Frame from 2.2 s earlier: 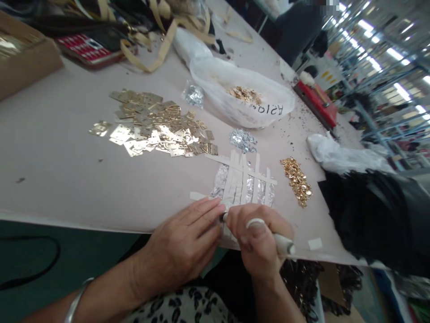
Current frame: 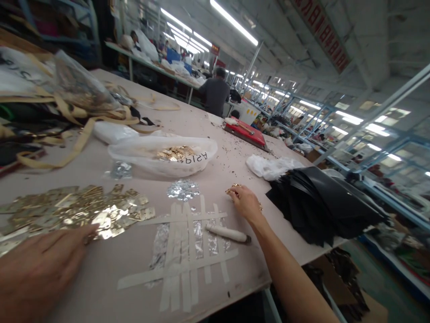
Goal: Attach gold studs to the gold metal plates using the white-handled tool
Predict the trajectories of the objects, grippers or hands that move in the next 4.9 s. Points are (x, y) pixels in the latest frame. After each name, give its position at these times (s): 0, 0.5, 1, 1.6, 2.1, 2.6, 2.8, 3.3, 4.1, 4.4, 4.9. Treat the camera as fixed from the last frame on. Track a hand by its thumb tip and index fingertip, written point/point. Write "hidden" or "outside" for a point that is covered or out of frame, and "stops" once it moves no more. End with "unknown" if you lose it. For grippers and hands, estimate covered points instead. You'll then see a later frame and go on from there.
gold metal plate: hidden (121, 272) (145, 284) (151, 299) (161, 293) (169, 282) (163, 281) (162, 281) (161, 281) (160, 285) (163, 280)
small gold stud: hidden (220, 201) (151, 282) hidden hidden hidden hidden hidden hidden hidden hidden
small silver washer: hidden hidden hidden hidden hidden hidden hidden (189, 202) (162, 271) (160, 273) hidden
right hand: (232, 193)/(229, 192) (219, 201)/(220, 204) (162, 285)/(152, 287) (162, 303)/(150, 311) (170, 296)/(164, 297) (181, 281)/(172, 269) (202, 220)/(197, 211) (198, 210)/(189, 206) (171, 280)/(161, 272) (173, 278)/(158, 277) (219, 239)/(216, 228)

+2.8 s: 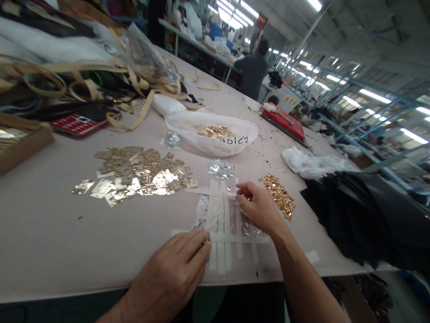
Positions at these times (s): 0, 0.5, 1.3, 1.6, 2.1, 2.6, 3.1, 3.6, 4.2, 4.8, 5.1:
white-handled tool: (260, 222) (260, 222) (260, 222) (260, 222) (257, 221) (245, 232) (241, 231) (245, 231) (221, 249) (238, 241) (263, 262)
small silver washer: hidden (226, 180) (205, 232) (203, 233) hidden hidden hidden hidden hidden hidden hidden
left hand: (204, 255)/(212, 248) (201, 260)/(211, 250) (203, 259)/(210, 249) (203, 261)/(209, 251) (204, 262)/(212, 249) (202, 265)/(210, 250) (204, 271)/(210, 251) (203, 269)/(210, 253) (201, 269)/(206, 255) (196, 259)/(207, 256) (208, 244)/(209, 250)
right hand: (239, 199)/(234, 190) (234, 189)/(225, 184) (212, 242)/(204, 232) (213, 241)/(202, 236) (252, 220)/(250, 210) (270, 212)/(267, 228) (261, 204)/(260, 224) (267, 210)/(264, 235) (205, 241)/(210, 268) (236, 219)/(241, 249) (272, 238)/(273, 272)

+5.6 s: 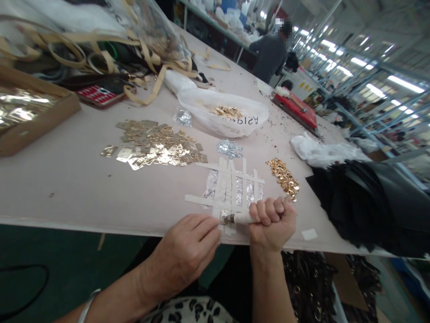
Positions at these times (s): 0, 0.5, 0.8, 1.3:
white-handled tool: (259, 216) (255, 212) (252, 210) (232, 211)
left hand: (217, 238)/(223, 236) (218, 234)/(226, 226) (218, 233)/(225, 225) (215, 232)/(222, 228)
right hand: (284, 195)/(280, 214) (277, 194)/(276, 211) (273, 190)/(273, 208) (229, 200)/(237, 223)

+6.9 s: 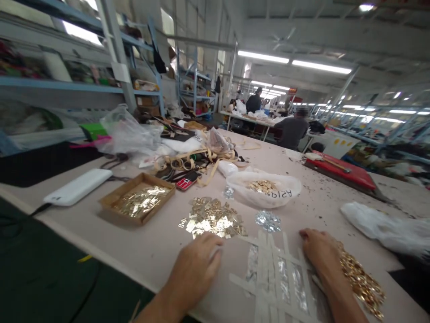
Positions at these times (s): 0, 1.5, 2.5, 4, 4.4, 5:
gold metal plate: hidden (200, 226) (258, 281) (268, 287) stops
small silver washer: hidden hidden hidden (268, 224) (273, 239) (267, 285)
left hand: (216, 248)/(223, 246) (207, 233)/(205, 230) (254, 278)/(259, 275) (258, 304)/(274, 297) (261, 304)/(275, 300) (262, 309)/(274, 297)
right hand: (310, 236)/(303, 234) (271, 259)/(267, 260) (262, 278)/(260, 278) (275, 229)/(268, 228) (277, 243)/(272, 244) (274, 290)/(267, 290)

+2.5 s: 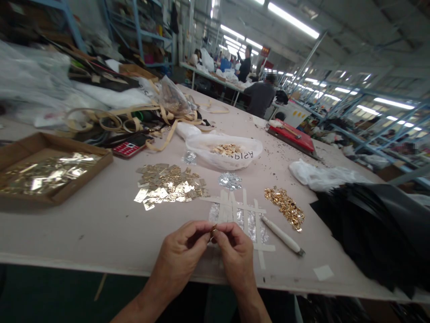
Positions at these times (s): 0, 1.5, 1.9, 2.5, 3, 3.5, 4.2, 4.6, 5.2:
white-handled tool: (282, 235) (282, 235) (282, 235) (282, 235) (271, 227) (273, 229) (254, 234) (249, 233) (248, 231)
gold metal plate: (212, 235) (222, 236) (222, 237) (221, 238) (222, 236) (224, 236) (221, 236) stops
small silver washer: hidden (228, 186) (231, 198) (223, 236) hidden hidden hidden hidden hidden
left hand: (208, 234)/(213, 230) (213, 253)/(227, 243) (216, 252)/(228, 245) (217, 255)/(228, 243) (219, 256)/(226, 246) stops
right hand: (216, 232)/(214, 233) (234, 189)/(228, 190) (234, 200)/(230, 202) (229, 238)/(222, 240) (268, 224)/(268, 215) (293, 221)/(287, 215) (270, 213)/(266, 226) (255, 213)/(249, 232) (250, 213)/(245, 233)

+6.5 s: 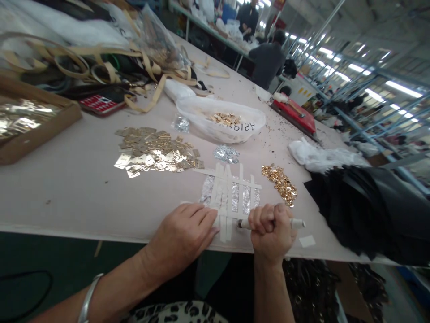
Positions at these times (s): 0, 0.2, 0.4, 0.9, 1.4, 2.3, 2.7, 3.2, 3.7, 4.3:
white-handled tool: (271, 223) (268, 225) (253, 214) (245, 212) (239, 218) (226, 213) (236, 204) (246, 194) (253, 206) (253, 206)
gold metal plate: (215, 215) (211, 215) (212, 215) (209, 214) (206, 211) hidden hidden hidden hidden hidden
gold metal plate: hidden hidden hidden hidden hidden hidden hidden hidden (139, 167) (142, 176)
left hand: (215, 225)/(214, 219) (207, 239)/(212, 235) (203, 238)/(213, 228) (205, 239)/(213, 225) (205, 238)/(210, 229) (192, 234)/(194, 243) (121, 180)/(133, 182) unknown
right hand: (277, 204)/(272, 225) (276, 205)/(271, 226) (271, 194)/(266, 211) (259, 191)/(256, 205) (221, 200)/(221, 220) (215, 220)/(212, 217) (246, 131)/(250, 116) (241, 195)/(242, 187) (262, 176)/(257, 177) (252, 182)/(248, 181)

